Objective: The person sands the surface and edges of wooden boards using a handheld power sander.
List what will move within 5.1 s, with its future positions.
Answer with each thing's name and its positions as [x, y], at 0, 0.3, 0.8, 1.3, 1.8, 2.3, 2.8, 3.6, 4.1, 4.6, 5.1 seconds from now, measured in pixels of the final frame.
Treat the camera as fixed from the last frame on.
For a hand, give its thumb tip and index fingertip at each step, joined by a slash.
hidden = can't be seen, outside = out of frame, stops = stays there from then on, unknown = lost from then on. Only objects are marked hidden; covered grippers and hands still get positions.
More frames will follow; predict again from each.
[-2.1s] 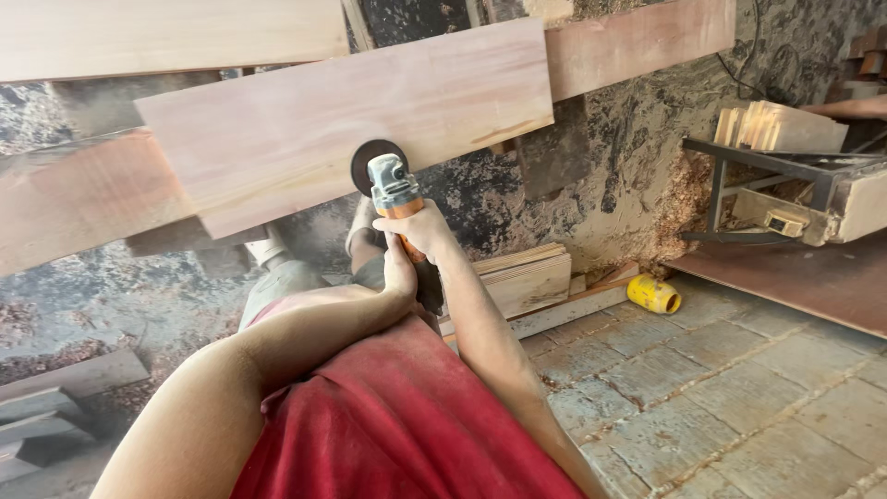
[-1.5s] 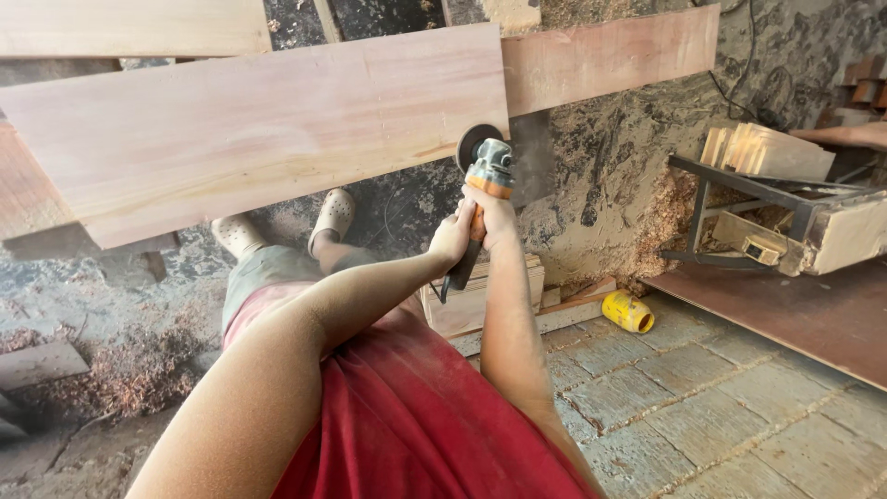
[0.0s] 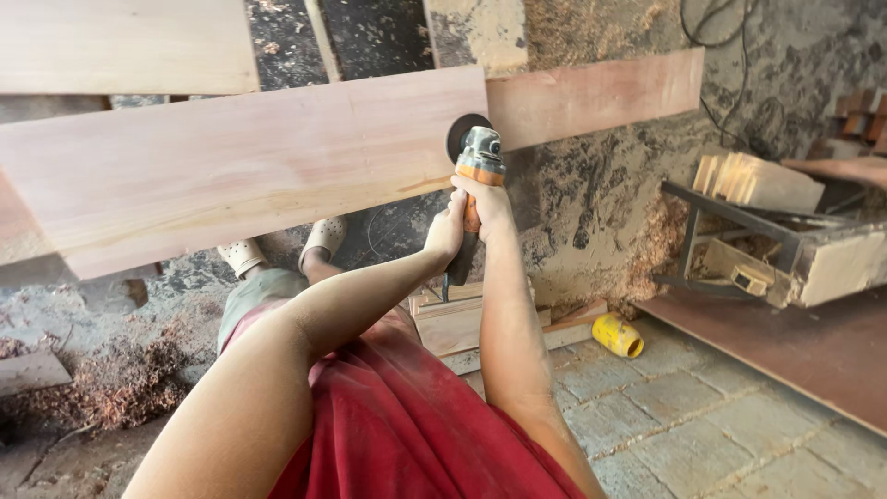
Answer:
orange and grey power sander: [478, 172] [402, 159] [269, 160] [388, 147] [500, 132] [468, 139] [380, 160] [436, 235] [290, 224] [304, 226] [204, 247]
smooth pinkish grooved wooden board: [256, 166] [256, 166] [256, 166] [256, 166] [256, 166] [265, 151] [229, 155] outside [124, 182] [112, 193] [108, 206]
left hand: [457, 190]/[467, 210] [382, 183]/[407, 200] [272, 199]/[308, 190] [379, 177]/[406, 183] [482, 150]/[482, 172] [189, 129]/[127, 88] [125, 165]/[102, 131] outside [13, 192]/outside outside outside
right hand: [456, 179]/[459, 178] [375, 173]/[379, 167] [242, 189]/[258, 178] [362, 165]/[369, 155] [481, 136]/[483, 136] [449, 152]/[449, 138] [355, 182]/[360, 158] [408, 260]/[420, 208] [266, 252]/[270, 196] [281, 257]/[290, 225] [188, 284]/[196, 253]

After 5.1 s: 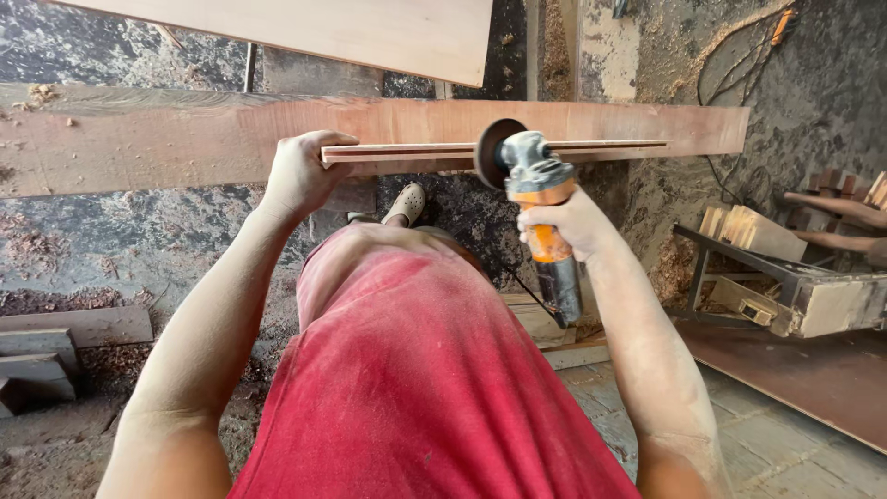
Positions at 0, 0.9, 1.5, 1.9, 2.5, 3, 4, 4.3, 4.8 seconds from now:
orange and grey power sander: [542, 194] [420, 191] [505, 215] [563, 217] [685, 194] [686, 186] [470, 195] [450, 198] [621, 202]
smooth pinkish grooved wooden board: [492, 152] [488, 154] [496, 154] [495, 162] [468, 165] [465, 163] [492, 154] [495, 156] [485, 161]
right hand: [523, 220]/[518, 200] [408, 230]/[400, 208] [488, 245]/[487, 230] [541, 240]/[538, 219] [667, 207]/[660, 197] [671, 198]/[665, 185] [453, 229]/[450, 208] [434, 234]/[431, 216] [600, 220]/[597, 206]

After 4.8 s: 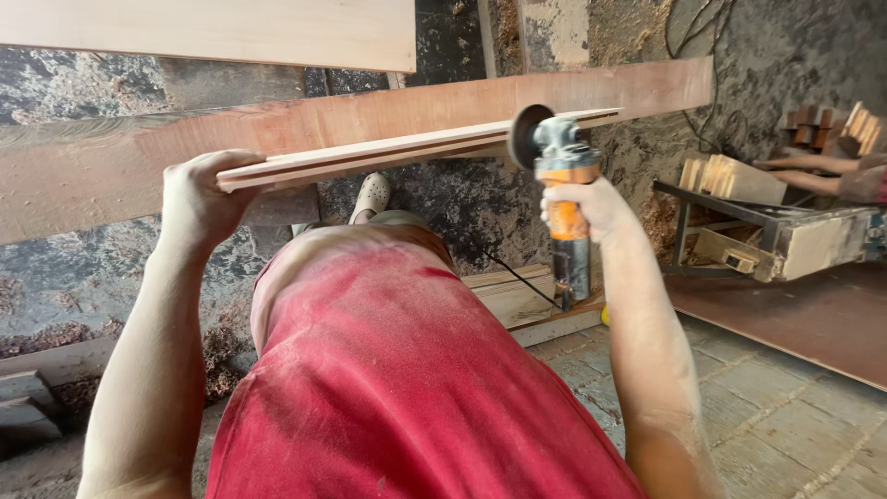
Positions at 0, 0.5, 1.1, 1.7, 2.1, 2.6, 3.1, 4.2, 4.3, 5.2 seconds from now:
orange and grey power sander: [567, 175] [658, 170] [672, 168] [569, 140] [638, 147] [680, 156] [636, 156] [361, 172] [339, 176] [399, 195]
smooth pinkish grooved wooden board: [423, 148] [429, 143] [429, 123] [413, 132] [409, 118] [433, 119] [418, 134] [412, 127] [413, 134] [418, 134]
left hand: [270, 181]/[259, 159] [263, 197]/[242, 146] [426, 97]/[394, 99] [417, 192]/[411, 132] [380, 166]/[392, 130] [408, 133]/[400, 127] [299, 159]/[266, 170] [247, 161]/[239, 132] [242, 159]/[245, 132] [240, 172]/[239, 146]
right hand: [547, 197]/[545, 181] [649, 169]/[640, 164] [657, 173]/[652, 153] [554, 159]/[548, 134] [621, 160]/[617, 130] [661, 173]/[656, 143] [621, 172]/[612, 154] [347, 210]/[344, 183] [324, 216]/[320, 188] [383, 233]/[380, 212]

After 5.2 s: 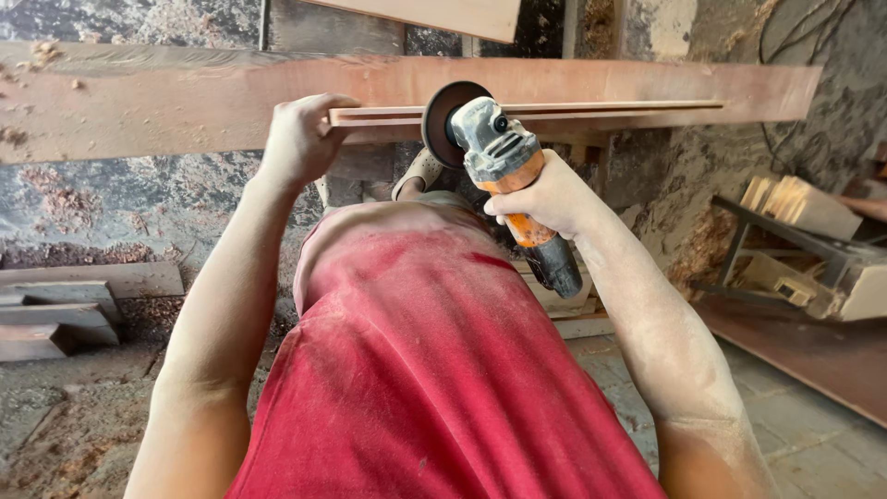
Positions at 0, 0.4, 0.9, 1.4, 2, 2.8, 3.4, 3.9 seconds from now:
orange and grey power sander: [510, 175] [610, 174] [696, 161] [763, 156] [710, 147] [530, 157] [713, 156] [637, 135]
smooth pinkish grooved wooden board: [529, 115] [546, 116] [556, 112] [553, 116] [545, 126] [536, 115] [492, 57] outside
left hand: [351, 130]/[355, 103] [364, 124]/[360, 106] [362, 122]/[355, 111] [363, 126]/[358, 117] [376, 131]/[372, 114] [357, 129]/[350, 107] outside/[283, 55] outside
right hand: [488, 210]/[485, 189] [585, 205]/[581, 188] [673, 187]/[669, 170] [743, 167]/[735, 156] [688, 163]/[680, 148] [510, 194]/[506, 171] [695, 171]/[686, 142] [622, 153]/[608, 127]

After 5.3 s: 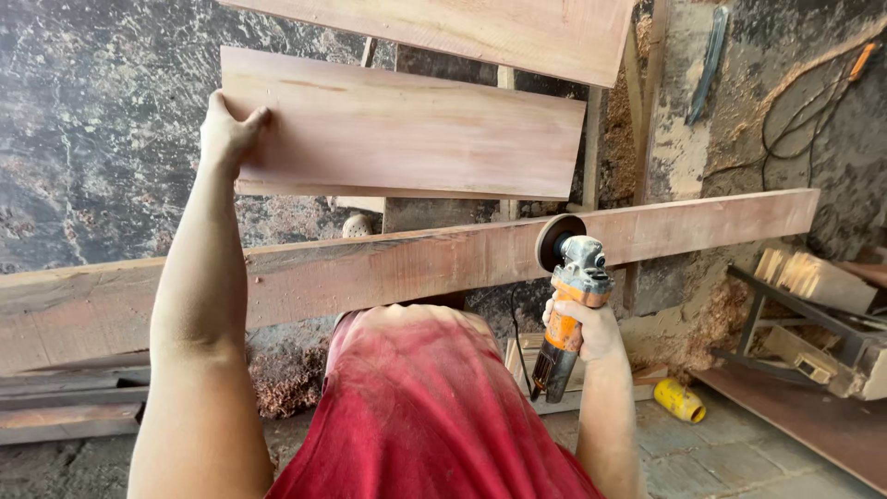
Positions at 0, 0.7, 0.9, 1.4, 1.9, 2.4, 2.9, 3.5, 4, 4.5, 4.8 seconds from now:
orange and grey power sander: [577, 295] [597, 322] [600, 329] [659, 354] [720, 390] [671, 368] [564, 289] [623, 276] [685, 272] [635, 254] [598, 247]
smooth pinkish grooved wooden board: [402, 130] [414, 148] stops
wooden board with jagged end: [437, 22] [401, 10] [365, 9] [433, 117] [560, 246] [537, 222] [536, 239] stops
left hand: [264, 111]/[227, 97] [261, 55]/[236, 60] [266, 36]/[272, 37] [347, 224]/[346, 188] [473, 341]/[469, 314] [451, 277]/[427, 261] [542, 345]/[534, 331] [615, 302]/[614, 305] [673, 286]/[660, 306] [623, 273]/[612, 287] [584, 268]/[580, 280]
right hand: [560, 305]/[555, 282] [579, 329]/[577, 306] [583, 337]/[582, 315] [644, 360]/[642, 336] [712, 399]/[704, 374] [656, 377]/[653, 356] [548, 310]/[549, 300] [618, 294]/[615, 281] [674, 274]/[672, 272] [624, 262]/[623, 257] [585, 260]/[585, 249]

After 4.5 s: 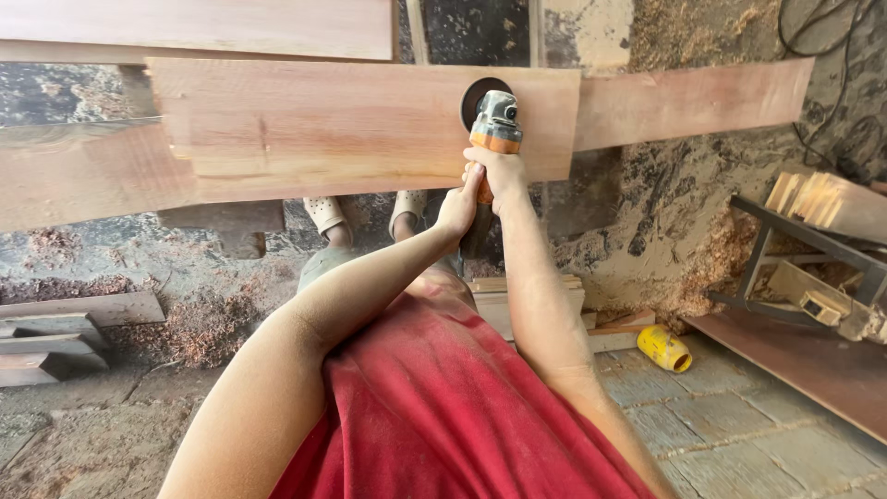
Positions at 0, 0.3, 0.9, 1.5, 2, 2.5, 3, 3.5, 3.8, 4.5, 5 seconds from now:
orange and grey power sander: [493, 143] [436, 132] [358, 142] [584, 135] [567, 139] [434, 159] [582, 119] [566, 119] [497, 123] [460, 135] [610, 124]
wooden board with jagged end: [367, 128] [367, 128] [367, 128] [367, 128] [390, 128] [403, 144] [399, 147] [409, 156] [405, 154] [391, 150] [396, 155]
left hand: [477, 167]/[485, 195] [421, 159]/[441, 184] [362, 178]/[393, 177] [526, 200]/[512, 205] [278, 163]/[189, 148] [272, 203]/[249, 204] [270, 210]/[267, 218] [279, 215]/[277, 224] [276, 213]/[276, 223] [266, 214]/[267, 223] [262, 217]/[265, 224]
right hand: [469, 149]/[473, 145] [406, 143]/[413, 131] [346, 167]/[354, 159] [562, 150]/[562, 139] [547, 148]/[547, 141] [424, 182]/[428, 172] [558, 135]/[561, 128] [547, 133]/[547, 127] [474, 138]/[476, 128] [445, 159]/[449, 151] [592, 131]/[588, 128]

